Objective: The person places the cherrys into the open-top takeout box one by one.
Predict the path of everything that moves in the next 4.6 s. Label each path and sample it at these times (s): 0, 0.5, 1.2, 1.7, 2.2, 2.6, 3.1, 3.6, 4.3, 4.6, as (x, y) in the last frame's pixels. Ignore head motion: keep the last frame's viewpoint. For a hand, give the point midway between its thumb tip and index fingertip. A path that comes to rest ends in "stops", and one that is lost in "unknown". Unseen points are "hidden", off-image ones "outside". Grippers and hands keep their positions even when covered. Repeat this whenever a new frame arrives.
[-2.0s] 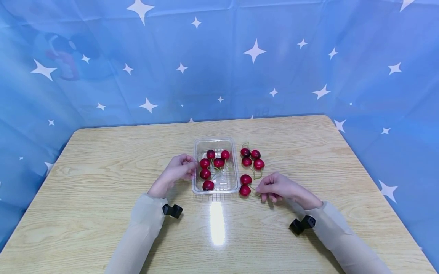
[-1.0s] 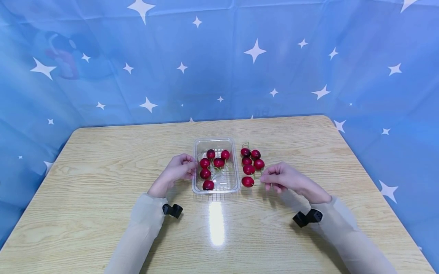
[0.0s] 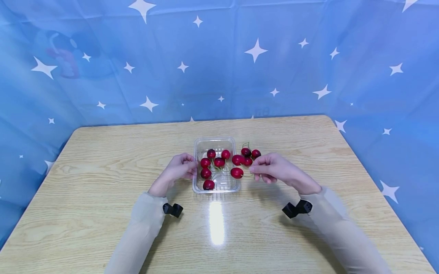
pair of red cherries: (237, 167) (230, 166) (224, 168) (222, 173) (220, 176) stops
right hand: (257, 172) (249, 172) (241, 172) (237, 176) (235, 177) (235, 177) (243, 169) (260, 168) (269, 172) (271, 174)

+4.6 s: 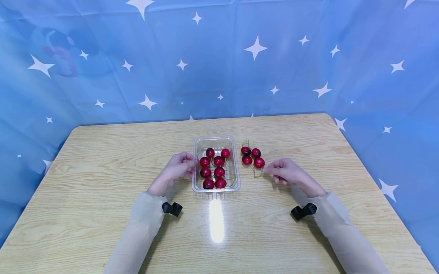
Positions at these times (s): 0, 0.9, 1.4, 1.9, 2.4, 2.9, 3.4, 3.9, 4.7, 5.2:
pair of red cherries: (253, 161) (252, 162) (253, 162) (253, 161) (254, 161) (253, 157) (249, 152) (242, 149) (221, 157) (217, 161)
right hand: (271, 173) (266, 176) (267, 175) (267, 172) (268, 170) (267, 166) (264, 161) (256, 157) (234, 163) (230, 169)

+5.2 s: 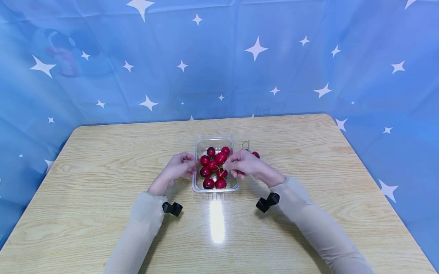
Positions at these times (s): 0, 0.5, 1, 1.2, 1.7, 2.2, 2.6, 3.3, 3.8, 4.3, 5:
right hand: (230, 169) (230, 169) (236, 165) (239, 161) (248, 150) (253, 146) (257, 144) (259, 140) (256, 140) (253, 141) (260, 141)

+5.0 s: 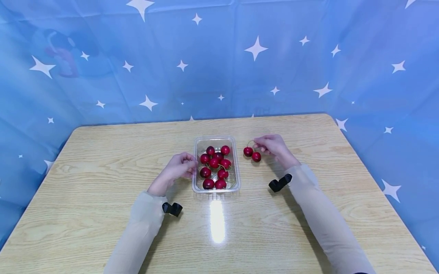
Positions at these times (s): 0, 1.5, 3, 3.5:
pair of red cherries: (252, 154) (246, 153) (222, 164) hidden
right hand: (260, 141) (257, 139) (235, 150) unknown

